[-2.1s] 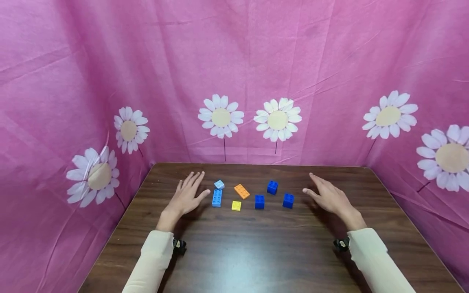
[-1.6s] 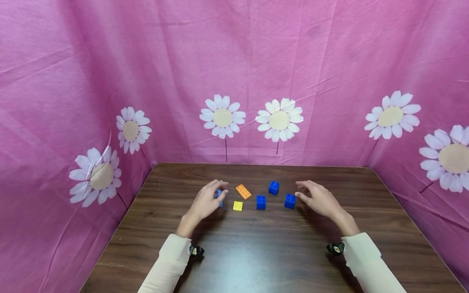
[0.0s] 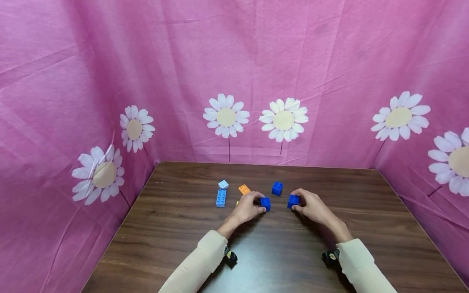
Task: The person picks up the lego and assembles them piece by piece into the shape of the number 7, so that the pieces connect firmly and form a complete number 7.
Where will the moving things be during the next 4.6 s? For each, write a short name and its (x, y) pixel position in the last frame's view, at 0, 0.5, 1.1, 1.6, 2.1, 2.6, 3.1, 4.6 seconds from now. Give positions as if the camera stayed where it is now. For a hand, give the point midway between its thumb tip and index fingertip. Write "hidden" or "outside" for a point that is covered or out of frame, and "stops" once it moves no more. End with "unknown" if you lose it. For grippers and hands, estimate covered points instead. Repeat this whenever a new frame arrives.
dark blue square lego brick: (265, 204) (265, 212) (262, 224) stops
dark blue square lego brick: (293, 202) (293, 202) (293, 202) (293, 200) (291, 198) (287, 197) (279, 198) (265, 213)
left hand: (271, 206) (270, 214) (267, 226) stops
right hand: (298, 203) (298, 204) (298, 204) (298, 202) (295, 200) (290, 199) (283, 200) (269, 216)

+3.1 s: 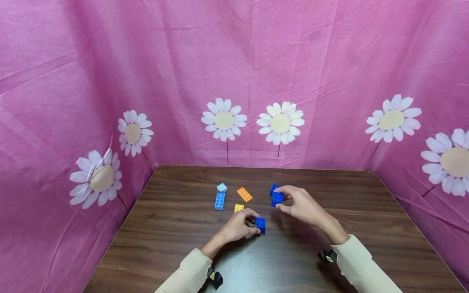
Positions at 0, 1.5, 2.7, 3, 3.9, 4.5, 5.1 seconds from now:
dark blue square lego brick: (277, 199) (263, 215) (262, 218) stops
right hand: (281, 201) (267, 217) (265, 223) stops

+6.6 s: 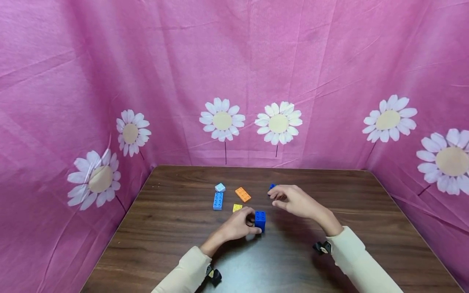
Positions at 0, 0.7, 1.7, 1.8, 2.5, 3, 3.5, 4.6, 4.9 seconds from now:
right hand: (276, 201) (282, 185) (277, 190) stops

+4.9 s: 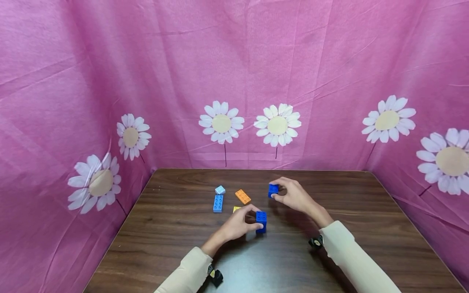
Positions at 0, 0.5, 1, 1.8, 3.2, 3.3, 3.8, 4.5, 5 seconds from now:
dark blue square lego brick: (273, 190) (271, 190) (268, 193) (265, 199) (261, 211) stops
right hand: (276, 191) (273, 191) (269, 195) (266, 202) (264, 214) stops

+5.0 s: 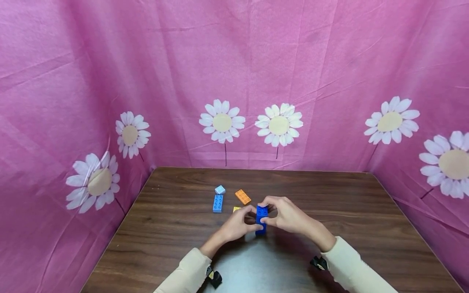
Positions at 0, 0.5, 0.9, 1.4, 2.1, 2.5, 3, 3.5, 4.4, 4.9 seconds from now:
left hand: (268, 224) (268, 224) (267, 224) (268, 224) (256, 199) (251, 190) (250, 194) (250, 201) (253, 201) (253, 196)

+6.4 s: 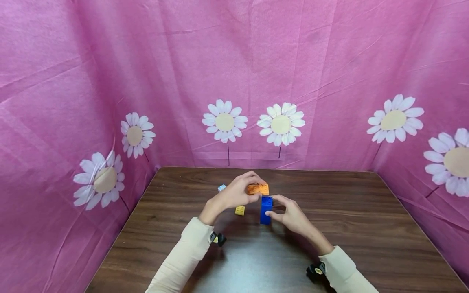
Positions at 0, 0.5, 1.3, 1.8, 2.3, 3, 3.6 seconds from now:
orange flat lego plate: (258, 190) (262, 197) stops
left hand: (269, 192) (273, 201) stops

